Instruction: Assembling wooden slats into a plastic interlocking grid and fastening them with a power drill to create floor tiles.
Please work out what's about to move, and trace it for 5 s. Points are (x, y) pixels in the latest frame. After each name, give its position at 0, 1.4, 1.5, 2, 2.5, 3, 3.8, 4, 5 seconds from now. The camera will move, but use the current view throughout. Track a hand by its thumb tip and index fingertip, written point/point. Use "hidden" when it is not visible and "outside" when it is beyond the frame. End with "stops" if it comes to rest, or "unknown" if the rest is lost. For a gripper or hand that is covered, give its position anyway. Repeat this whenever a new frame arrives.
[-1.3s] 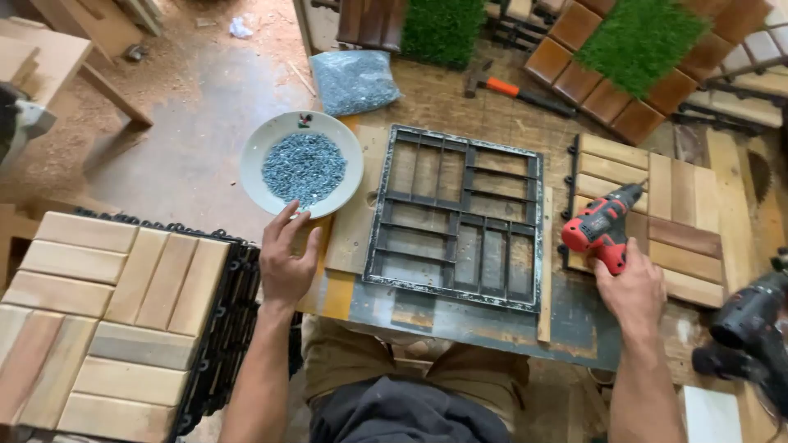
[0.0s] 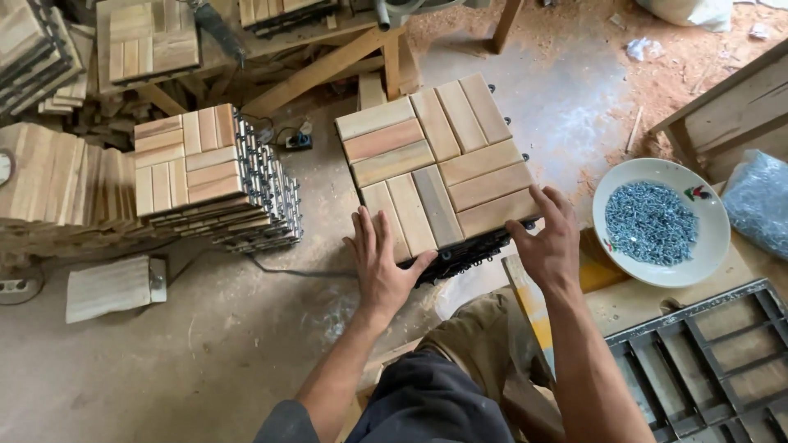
tan wooden slat: (499, 213) (708, 376) stops
tan wooden slat: (490, 187) (490, 187) (490, 187) (490, 187) (490, 187) (517, 222) (700, 404) (698, 401) (684, 387)
left hand: (437, 256)/(382, 212) (684, 379)/(706, 342) (680, 370)/(699, 336) (659, 387)/(677, 346) (471, 233)/(443, 192) (492, 241)/(476, 191) (657, 400)/(683, 375) (656, 409)/(683, 372) (432, 256)/(406, 221)
right hand: (509, 225)/(534, 185) (703, 406)/(734, 399) (705, 405)/(741, 391) (695, 400)/(730, 390) (508, 205)/(543, 170) (540, 233)/(560, 208) (695, 436)/(720, 432) (693, 432)/(723, 431) (432, 240)/(469, 224)

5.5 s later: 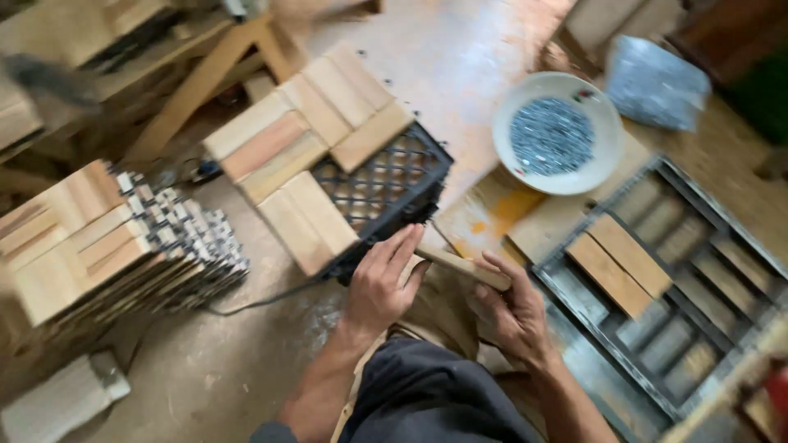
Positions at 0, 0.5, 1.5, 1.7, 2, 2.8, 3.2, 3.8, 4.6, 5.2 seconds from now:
gray wooden slat: (461, 265) (593, 291) (586, 288) stops
pale wooden slat: (320, 212) (320, 212) (320, 212) (314, 212) (406, 266) (658, 325) (652, 323) (678, 326) stops
pale wooden slat: (295, 231) (295, 231) (295, 231) (295, 231) (295, 231) (295, 231) (295, 231) (295, 231) (350, 237) (663, 359)
left hand: (431, 262)/(424, 228) (574, 309)/(586, 271) (321, 255)/(290, 235) (319, 254)/(289, 232) (380, 267)/(353, 234) (662, 317)/(684, 291) (665, 318)/(683, 286) (552, 352)/(567, 340) (306, 248)/(289, 212) (652, 338)/(679, 309)
right hand: (480, 288)/(489, 256) (592, 328)/(614, 302) (331, 251)/(353, 214) (324, 242)/(339, 224) (427, 288)/(436, 276) (612, 348)/(653, 326) (612, 346)/(649, 330) (601, 312)/(634, 288) (366, 263)/(366, 236) (638, 378)/(699, 373)

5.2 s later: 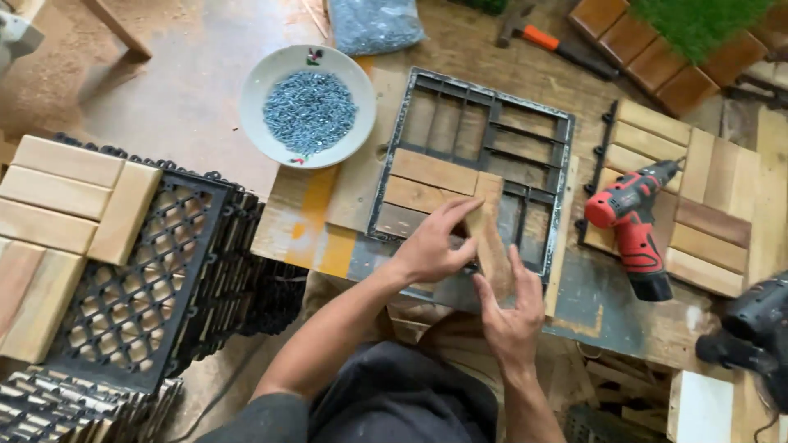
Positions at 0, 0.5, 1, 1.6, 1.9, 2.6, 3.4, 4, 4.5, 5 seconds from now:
pale wooden slat: (489, 250) (514, 223) (513, 216) (514, 242) stops
tan wooden slat: (126, 213) (126, 213) (126, 213) (126, 213) (120, 226) (427, 247) (560, 242) (555, 239) (544, 247) (544, 247)
left hand: (473, 238)/(482, 201) (513, 207)/(523, 186) (504, 226)/(516, 203) (160, 277)/(84, 275) (162, 279)/(91, 266) (390, 239)/(384, 220) (540, 220)/(555, 198) (548, 227)/(557, 199) (545, 225)/(555, 199) (544, 229)/(549, 205)
right hand: (478, 279)/(514, 245) (482, 258)/(510, 235) (484, 265)/(512, 234) (163, 229)/(140, 179) (147, 215)/(129, 172) (454, 259)/(457, 236) (531, 266)/(560, 252) (505, 275)/(546, 248) (505, 282)/(544, 249) (511, 283)/(549, 249)

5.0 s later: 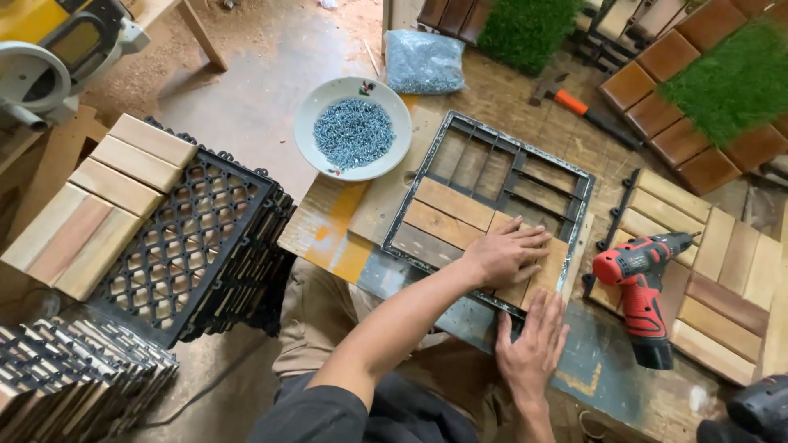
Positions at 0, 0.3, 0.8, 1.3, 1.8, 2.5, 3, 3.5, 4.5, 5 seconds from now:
yellow-gray wooden slat: (98, 252) (98, 252) (98, 252) (81, 251) (77, 262) (522, 210) (530, 210) (526, 216) stops
left hand: (543, 270)/(553, 250) (535, 272)/(547, 250) (195, 284)/(184, 265) (84, 274)/(31, 276) (101, 273)/(63, 273) (506, 197)/(502, 177) (521, 211)/(515, 189) (514, 223)/(512, 190) (129, 236)/(71, 208) (105, 226)/(63, 215)
right hand: (504, 316)/(546, 289) (503, 313)/(546, 287) (432, 296)/(461, 257) (117, 264)/(101, 214) (116, 268)/(87, 244) (527, 230)/(544, 205) (520, 228)/(544, 212) (515, 225)/(542, 207) (145, 207)/(131, 169) (141, 178)/(161, 178)

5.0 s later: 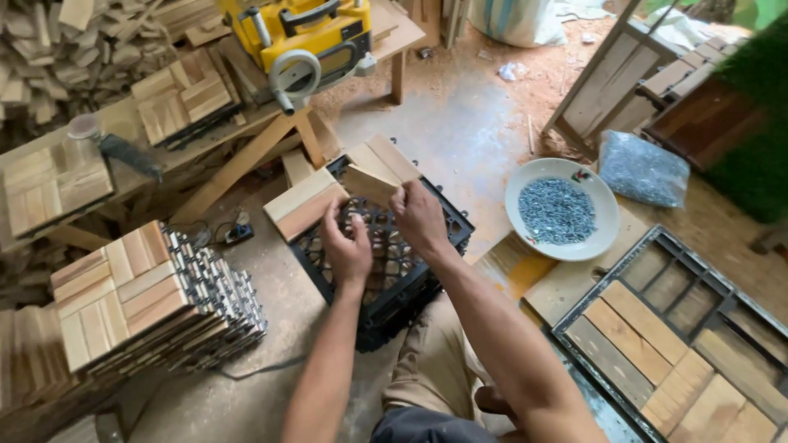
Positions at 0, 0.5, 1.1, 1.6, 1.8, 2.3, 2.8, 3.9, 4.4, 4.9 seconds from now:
beige wooden slat: (371, 187) (692, 316) (772, 359) (754, 351) stops
cream wooden slat: (373, 164) (373, 164) (373, 164) (373, 164) (373, 164) (373, 164) (424, 212) (761, 327) stops
left hand: (356, 218)/(335, 200) (654, 301)/(636, 270) (740, 351)/(728, 324) (606, 399)/(618, 387) (481, 272)/(475, 252) (357, 213)/(315, 194) (396, 209)/(381, 193) (743, 341)/(724, 295) (693, 371)/(708, 343) (391, 183)/(373, 167)
right hand: (395, 192)/(401, 196) (725, 340)/(759, 328) (755, 382)/(780, 387) (630, 343)/(656, 322) (498, 271)/(509, 241) (378, 198)/(396, 178) (468, 218)/(455, 210) (755, 341)/outside (721, 338)/(732, 335) (409, 199)/(417, 174)

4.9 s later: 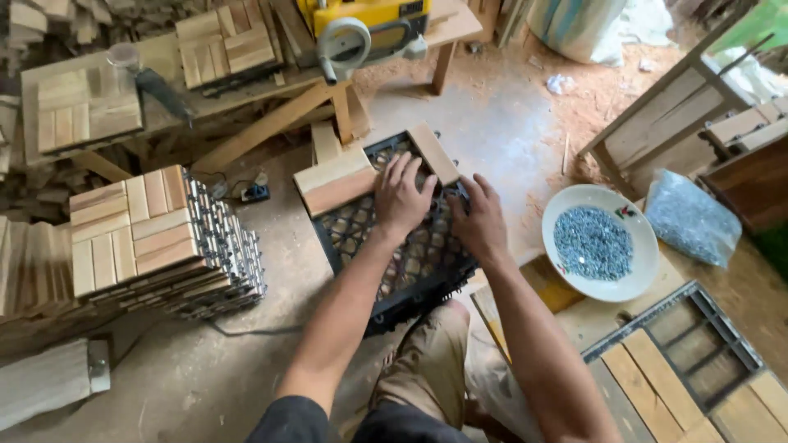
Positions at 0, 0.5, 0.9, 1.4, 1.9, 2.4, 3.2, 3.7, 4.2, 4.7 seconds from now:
beige and brown wooden slat: (433, 154) (450, 173) (597, 273) (717, 366) (732, 371) (716, 367) stops
pinkish wooden slat: (341, 191) (341, 191) (341, 191) (341, 191) (341, 191) (341, 191) (352, 220) (619, 335) (709, 345) (709, 348)
left hand: (435, 179)/(419, 158) (445, 180)/(424, 145) (605, 249)/(597, 216) (734, 363)/(738, 346) (736, 379)/(745, 355) (627, 392)/(640, 358) (354, 236)/(333, 217) (632, 315)/(626, 271) (727, 341)/(732, 319) (728, 351)/(734, 326)
right hand: (449, 199)/(463, 175) (475, 183)/(474, 182) (578, 313)/(629, 290) (691, 381)/(710, 381) (677, 386)/(712, 388) (661, 376)/(653, 374) (377, 239)/(370, 196) (582, 354)/(646, 334) (668, 364)/(700, 356) (668, 367)/(700, 359)

